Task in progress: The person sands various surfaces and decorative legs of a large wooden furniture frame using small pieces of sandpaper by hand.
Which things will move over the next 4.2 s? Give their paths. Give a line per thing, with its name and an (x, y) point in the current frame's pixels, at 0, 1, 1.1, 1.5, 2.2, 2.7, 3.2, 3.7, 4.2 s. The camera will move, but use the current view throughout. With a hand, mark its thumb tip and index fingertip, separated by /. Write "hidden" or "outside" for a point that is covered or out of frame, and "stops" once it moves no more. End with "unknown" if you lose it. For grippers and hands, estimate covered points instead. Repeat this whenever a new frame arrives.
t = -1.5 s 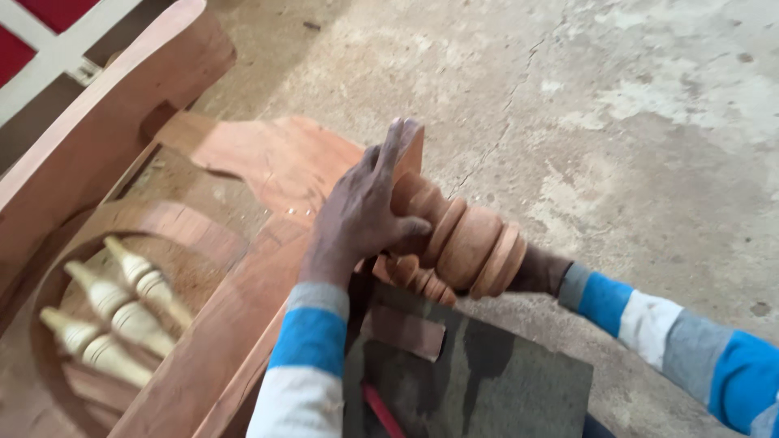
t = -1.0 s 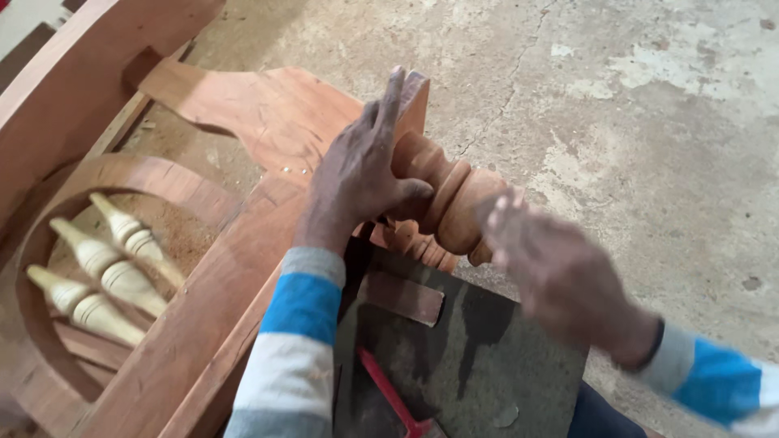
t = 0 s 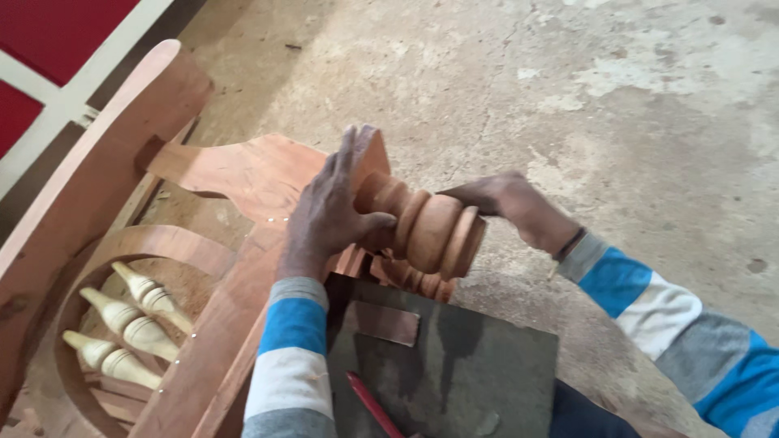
folded brown sandpaper piece: (448, 192) (488, 226) (481, 206) (474, 225) (496, 224) (492, 212) (494, 216) stops
left hand: (390, 224)/(348, 122) (384, 221)/(331, 117) (384, 219)/(330, 118) (388, 218)/(334, 117) (387, 219)/(324, 119) (387, 218)/(323, 120) (391, 223)/(326, 122) (388, 220)/(326, 121) (389, 218)/(331, 115)
right hand: (458, 195)/(445, 212) (476, 194)/(483, 225) (483, 202)/(493, 230) (459, 260)/(465, 234) (501, 226)/(512, 239) (490, 217)/(475, 216) (483, 210)/(496, 239) (493, 211)/(504, 233) (491, 211)/(500, 233)

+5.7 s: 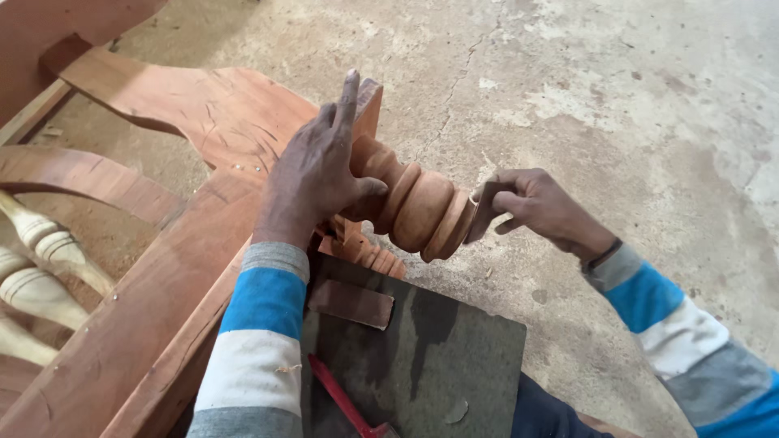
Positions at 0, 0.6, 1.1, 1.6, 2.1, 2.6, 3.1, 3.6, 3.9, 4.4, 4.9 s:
folded brown sandpaper piece: (484, 209) (491, 202) (487, 209) (483, 226) (483, 224) (479, 233) (480, 237) (479, 244) (475, 248) (485, 228) (486, 219)
left hand: (382, 193)/(346, 70) (394, 193)/(358, 70) (392, 192)/(363, 71) (392, 195)/(359, 71) (394, 195)/(362, 71) (392, 195)/(359, 71) (396, 193)/(362, 66) (397, 195)/(363, 66) (394, 191)/(360, 62) (391, 198)/(375, 78) (393, 198)/(359, 78)
right hand: (496, 200)/(480, 201) (485, 190)/(483, 194) (483, 199)/(483, 202) (472, 208)/(480, 220) (476, 204)/(486, 216) (480, 210)/(486, 221) (480, 210)/(489, 218) (482, 211)/(493, 230) (480, 221)/(492, 235) (476, 205)/(491, 220) (477, 213)/(490, 229)

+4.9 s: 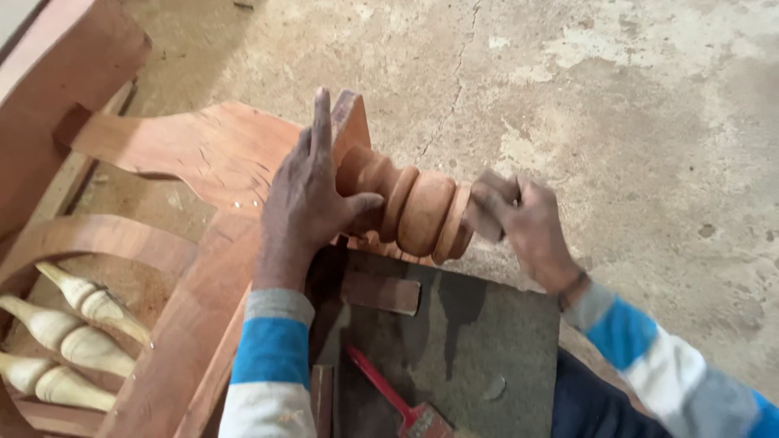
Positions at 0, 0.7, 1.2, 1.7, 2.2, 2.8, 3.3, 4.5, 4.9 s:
folded brown sandpaper piece: (487, 207) (479, 240) (540, 156) (488, 201) (452, 197) (438, 194) (442, 166) (432, 228) hidden
dark green work table: (438, 347) (438, 347) (438, 347) (448, 354) (457, 358) (447, 347) stops
left hand: (380, 205)/(315, 88) (381, 205)/(322, 83) (379, 203)/(314, 85) (447, 290)/(416, 264) (511, 315)/(487, 285) (345, 234)/(294, 154) (330, 215)/(303, 140) (331, 204)/(309, 126) (334, 211)/(313, 131)
right hand: (474, 204)/(495, 217) (463, 215)/(475, 218) (535, 135)/(561, 149) (477, 206)/(495, 202) (458, 209)/(443, 179) (442, 184)/(441, 180) (453, 182)/(456, 179) (438, 232)/(433, 188) (432, 160)/(421, 183)

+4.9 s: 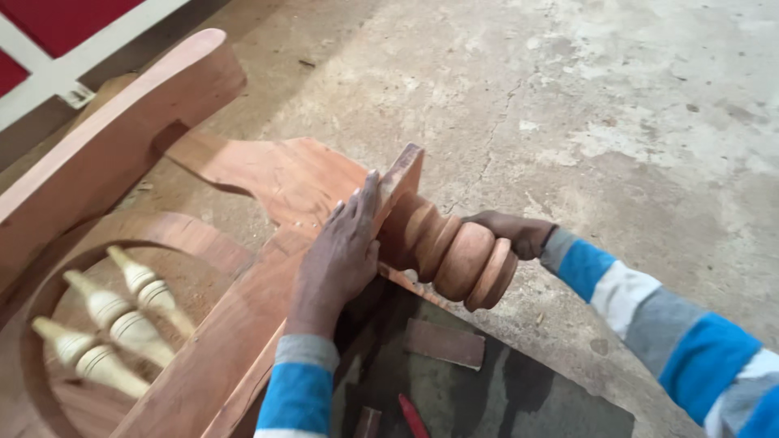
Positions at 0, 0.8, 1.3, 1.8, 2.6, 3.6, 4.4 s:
folded brown sandpaper piece: hidden hidden (425, 263) (443, 203) (415, 221) (407, 245) (403, 256)
left hand: (373, 244)/(370, 172) (372, 237)/(370, 166) (367, 243)/(364, 172) (348, 233)/(355, 167) (340, 240)/(345, 173) (348, 236)/(352, 166) (340, 239)/(346, 167)
right hand: (461, 214)/(447, 233) (467, 218)/(456, 231) (445, 273)/(436, 242) (449, 211)/(456, 218) (409, 226)/(431, 233) (403, 255)/(414, 231) (410, 258)/(429, 256)

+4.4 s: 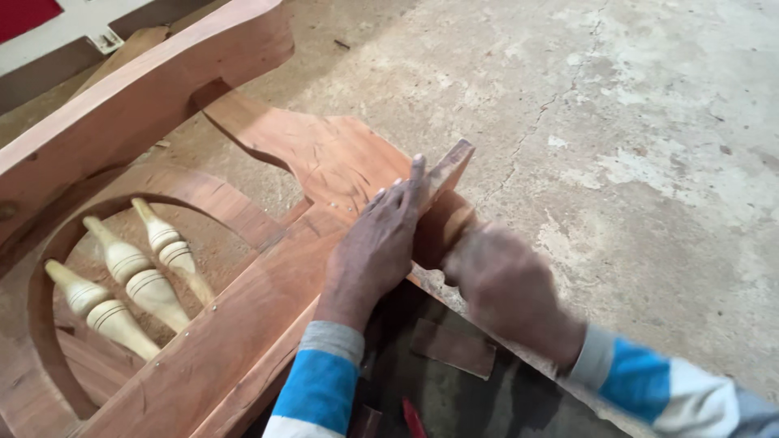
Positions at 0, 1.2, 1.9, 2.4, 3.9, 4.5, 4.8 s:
folded brown sandpaper piece: (455, 258) (487, 180) (472, 201) (478, 214) (475, 211) (452, 197) (451, 203)
left hand: (394, 231)/(415, 158) (402, 233)/(410, 156) (409, 232)/(419, 152) (413, 237)/(415, 156) (401, 232)/(406, 155) (395, 231)/(406, 155) (390, 231)/(403, 158)
right hand: (464, 261)/(481, 262) (476, 191)/(459, 189) (457, 198)/(439, 214) (479, 213)/(464, 222) (454, 211)/(442, 219) (461, 210)/(452, 208) (456, 212)/(453, 206)

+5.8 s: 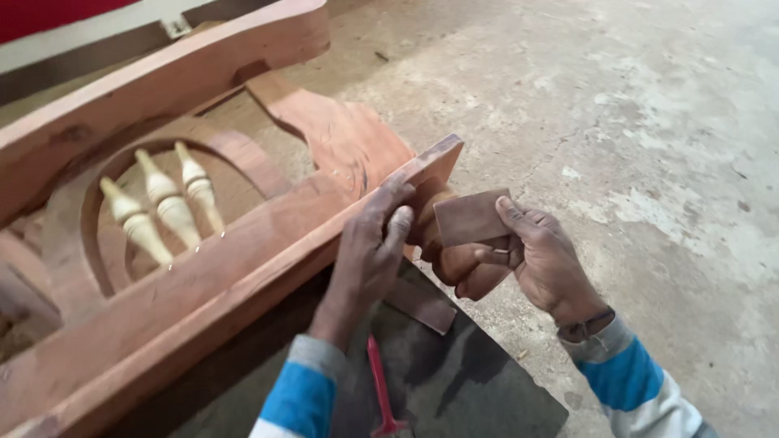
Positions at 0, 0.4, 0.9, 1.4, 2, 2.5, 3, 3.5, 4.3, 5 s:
folded brown sandpaper piece: (471, 218) (470, 262) (429, 248) (476, 195) (475, 192) (484, 203) (480, 207) (486, 200) (475, 208) (467, 209)
left hand: (405, 211)/(400, 174) (461, 273)/(459, 265) (434, 269)/(434, 234) (481, 205)/(478, 187) (481, 210)/(477, 185) (476, 218)/(486, 189) (470, 223)/(476, 197) (485, 206)/(481, 200) (475, 216)/(472, 208) (462, 227)/(468, 188)
right hand: (506, 199)/(474, 210) (485, 253)/(475, 249) (537, 214)/(523, 204) (508, 222)/(495, 209) (520, 215)/(506, 203) (523, 217)/(511, 202) (528, 217)/(524, 195) (531, 216)/(531, 192) stops

